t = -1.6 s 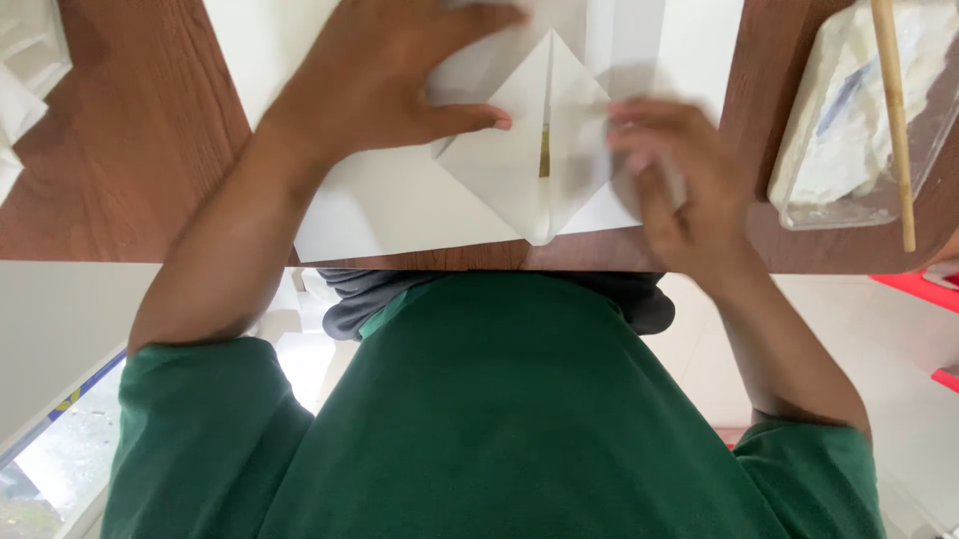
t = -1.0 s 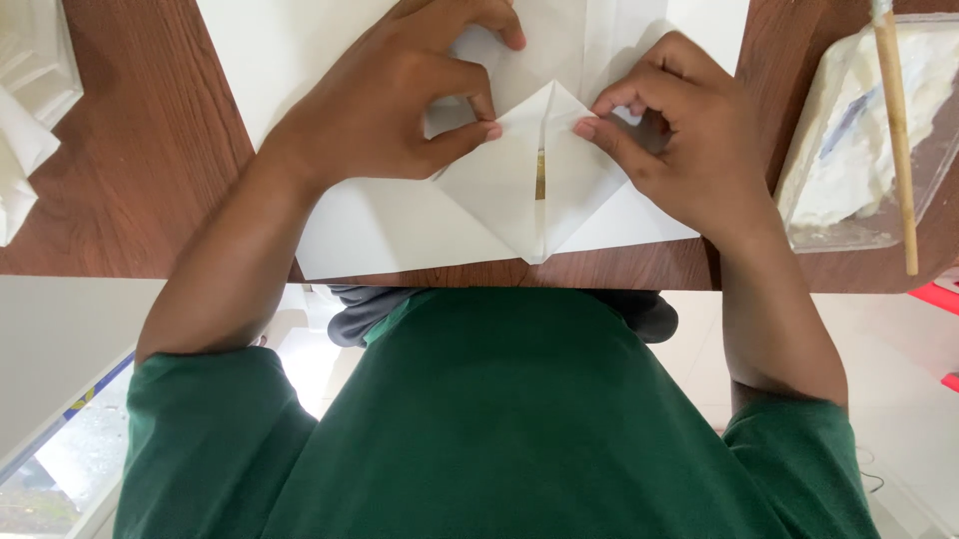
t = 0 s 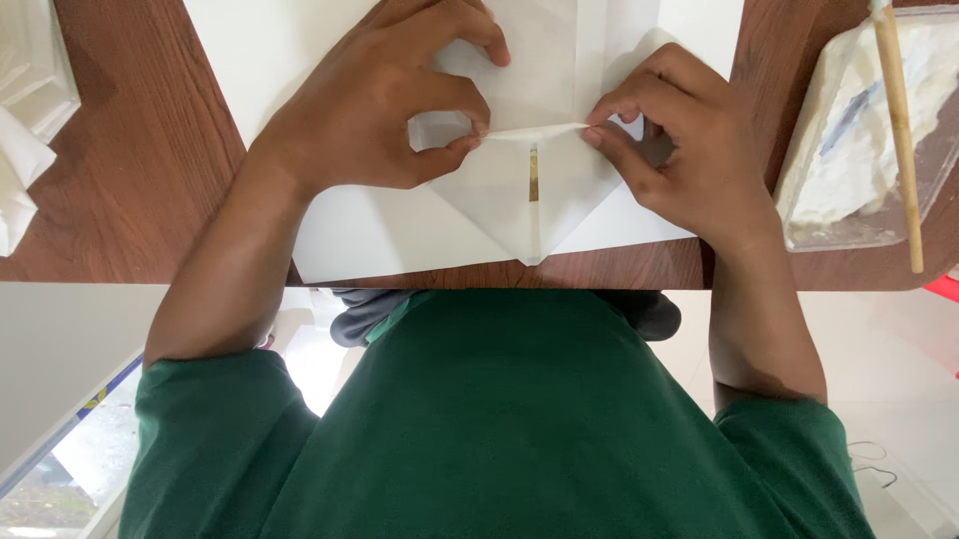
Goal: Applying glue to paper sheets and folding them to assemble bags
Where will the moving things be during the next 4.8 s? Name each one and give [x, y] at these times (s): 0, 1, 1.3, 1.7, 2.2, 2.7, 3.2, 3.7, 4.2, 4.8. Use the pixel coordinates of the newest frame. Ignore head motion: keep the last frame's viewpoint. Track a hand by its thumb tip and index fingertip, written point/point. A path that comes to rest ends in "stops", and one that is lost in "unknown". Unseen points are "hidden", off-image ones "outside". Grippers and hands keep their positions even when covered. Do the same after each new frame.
white folded paper bag: [533, 112] [533, 114] [531, 115] [530, 114] [534, 115] [536, 111] [557, 75] [562, 22] stops
wooden glue brush: [901, 123] [901, 123] [901, 123] [901, 123] [901, 123] [901, 123] [864, 74] [952, 179] outside [948, 338]
left hand: [479, 127]/[475, 135] [488, 142]/[476, 30] [486, 142]/[480, 23] [489, 140]/[481, 21] [506, 182]/[507, 104] [494, 101]/[549, 69] [525, 87]/[558, 59] [679, 191]/[697, 161] [815, 217]/[835, 174] [814, 229]/[838, 171]
right hand: [587, 118]/[595, 119] [567, 124]/[591, 103] [565, 154]/[589, 99] [531, 196]/[531, 154] [551, 214]/[561, 170] [554, 218]/[550, 146] [924, 132]/[952, 107] outside outside outside

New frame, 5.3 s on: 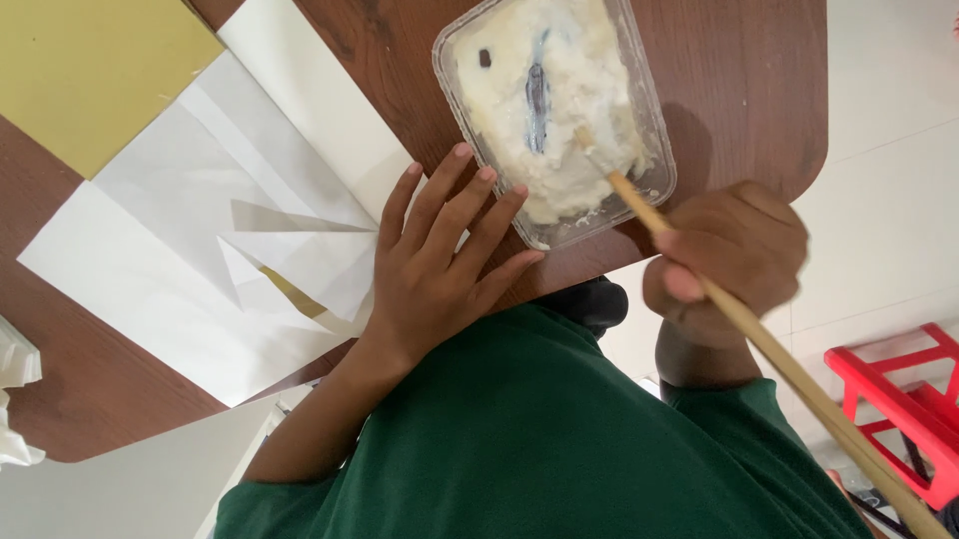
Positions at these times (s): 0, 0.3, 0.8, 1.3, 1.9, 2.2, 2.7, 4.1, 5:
white folded paper bag: [234, 192] [234, 192] [234, 192] [284, 236] [290, 232] [288, 226] [288, 231] [302, 232] [312, 231]
wooden glue brush: [749, 326] [765, 278] [752, 206] [513, 225] [507, 319] [471, 216] [443, 363] [521, 282] [515, 259]
left hand: [544, 246]/[520, 189] [542, 246]/[521, 191] [320, 286]/[292, 263] [235, 242]/[213, 246] [233, 219]/[202, 236] [234, 217]/[203, 231] [224, 218]/[204, 235] [229, 213]/[224, 213] [237, 212]/[227, 213]
right hand: [671, 277]/[662, 249] [739, 271]/[718, 244] [806, 229]/[773, 220] [432, 312]/[446, 263] [339, 342]/[367, 306] [317, 276]/[334, 252] [308, 389]/[348, 342] [372, 321]/[391, 276] [374, 308]/[386, 262]

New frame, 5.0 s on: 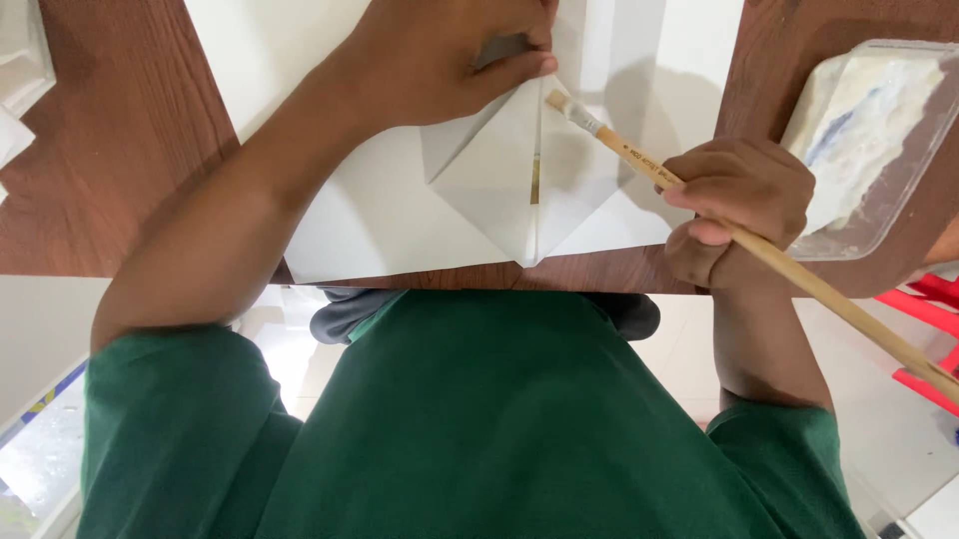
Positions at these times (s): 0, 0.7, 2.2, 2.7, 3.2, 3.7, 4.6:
white folded paper bag: [539, 123] [537, 112] [547, 113] [543, 112] [573, 17] stops
wooden glue brush: [749, 243] [756, 256] [655, 312] [748, 290] [882, 313] [849, 229] [866, 138]
left hand: [549, 58]/[526, 53] [551, 54]/[522, 57] [546, 47]/[523, 54] [549, 51]/[525, 57] [672, 183]/[715, 187] [839, 135]/[835, 163] [760, 44]/[701, 21]
right hand: [708, 228]/[674, 191] [693, 224]/[667, 186] [598, 276]/[597, 235] [689, 274]/[660, 234] [804, 275]/[819, 273] [868, 286]/[871, 291] [917, 309]/[903, 297]

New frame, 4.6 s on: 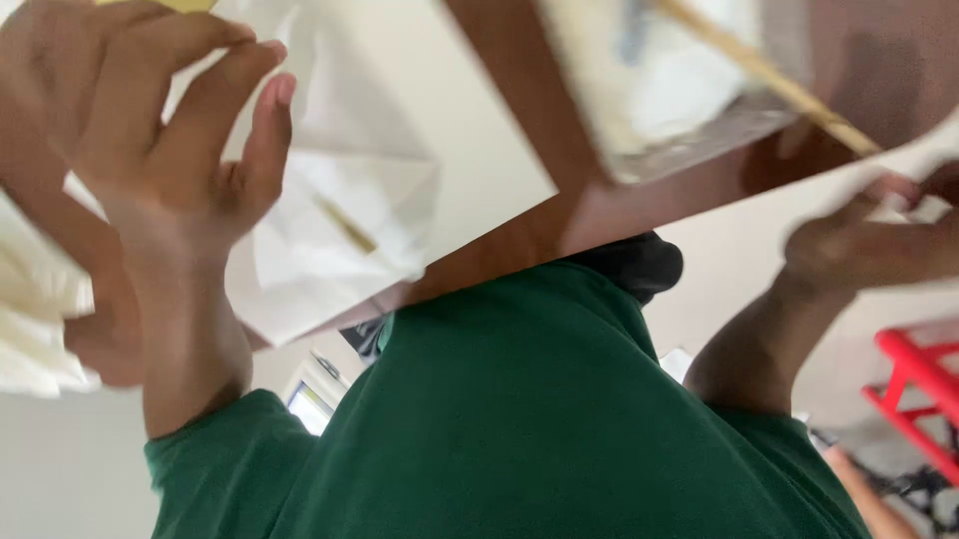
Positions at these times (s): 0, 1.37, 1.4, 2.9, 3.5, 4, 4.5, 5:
white folded paper bag: [342, 142] [254, 181] [253, 180] [258, 192] [266, 203] [291, 215] [273, 237] [256, 252]
left hand: [279, 73]/[279, 55] [280, 201]/[259, 207] [280, 201]/[258, 206] [292, 198]/[241, 188] [293, 196]/[250, 195] [334, 250]/[338, 225] [351, 296]/[331, 283] [305, 281]/[308, 294]
right hand: [883, 177]/[908, 148] [335, 157]/[338, 148] [336, 156]/[337, 149] [351, 206]/[321, 179] [386, 294]/[336, 233] [409, 269]/[408, 274] [377, 268]/[386, 274] [381, 297]/[365, 256]

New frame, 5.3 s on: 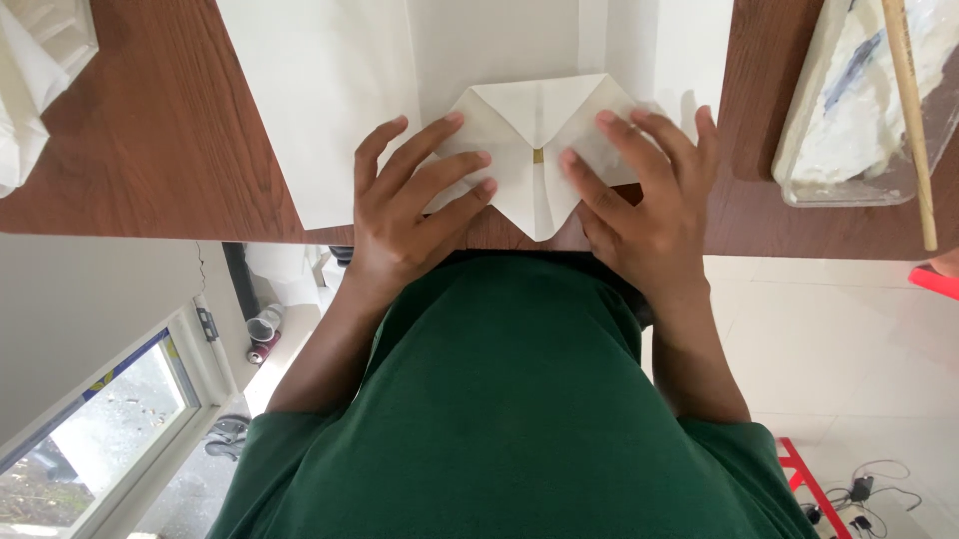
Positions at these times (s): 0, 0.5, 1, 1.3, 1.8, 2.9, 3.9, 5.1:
white folded paper bag: [536, 93] [535, 100] [530, 106] [530, 104] [532, 100] [532, 100] [530, 117] outside
wooden glue brush: [910, 105] [910, 105] [910, 105] [910, 105] [910, 105] [910, 105] [910, 105] outside
left hand: [487, 170]/[490, 184] [495, 179]/[482, 191] [506, 182]/[486, 183] [503, 160]/[487, 167] [502, 142]/[527, 138] [502, 157]/[525, 136] [534, 223]/[511, 112] [801, 184]/[831, 80]
right hand: [585, 177]/[567, 159] [564, 181]/[560, 185] [554, 179]/[561, 189] [554, 161]/[564, 167] [541, 142]/[568, 161] [533, 150]/[587, 148] [518, 220]/[581, 154] outside

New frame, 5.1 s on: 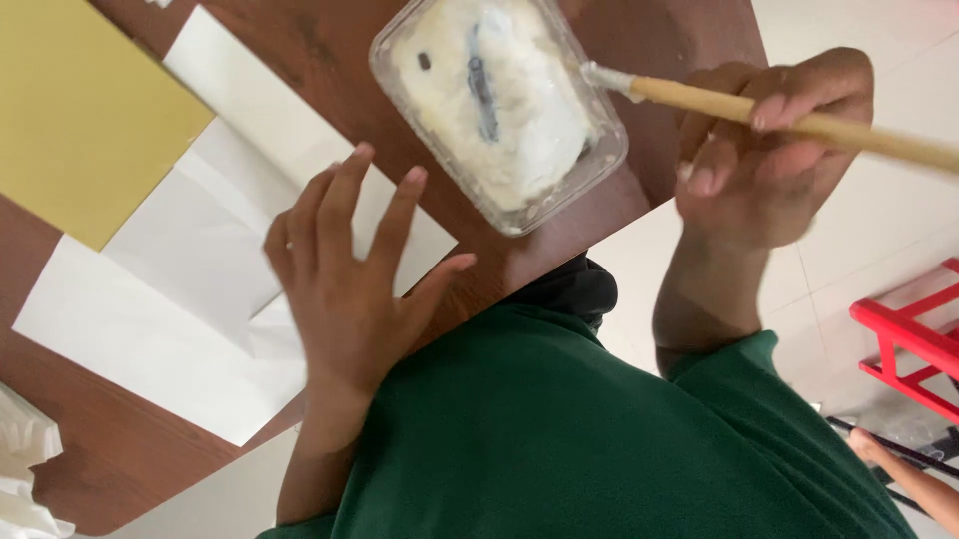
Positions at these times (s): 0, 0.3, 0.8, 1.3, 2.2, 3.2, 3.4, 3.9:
white folded paper bag: [210, 225] [210, 225] [210, 225] [210, 225] [210, 225] [210, 225] [283, 293] [275, 280]
wooden glue brush: [802, 123] [745, 271] [780, 179] [755, 203] [760, 140] [603, 227] [459, 339] [414, 417]
left hand: [475, 249]/[413, 175] [545, 232]/[430, 106] [544, 227]/[425, 95] [544, 227]/[419, 91] [548, 224]/[423, 90] [314, 310]/[238, 269] [300, 331]/[227, 293] [270, 314]/[212, 287]
right hand: [788, 165]/[774, 113] [681, 225]/[649, 201] [724, 189]/[662, 190] [665, 171]/[622, 175] [700, 148]/[643, 158] [663, 219]/[639, 202] [472, 335]/[480, 311] [376, 399]/[386, 365]

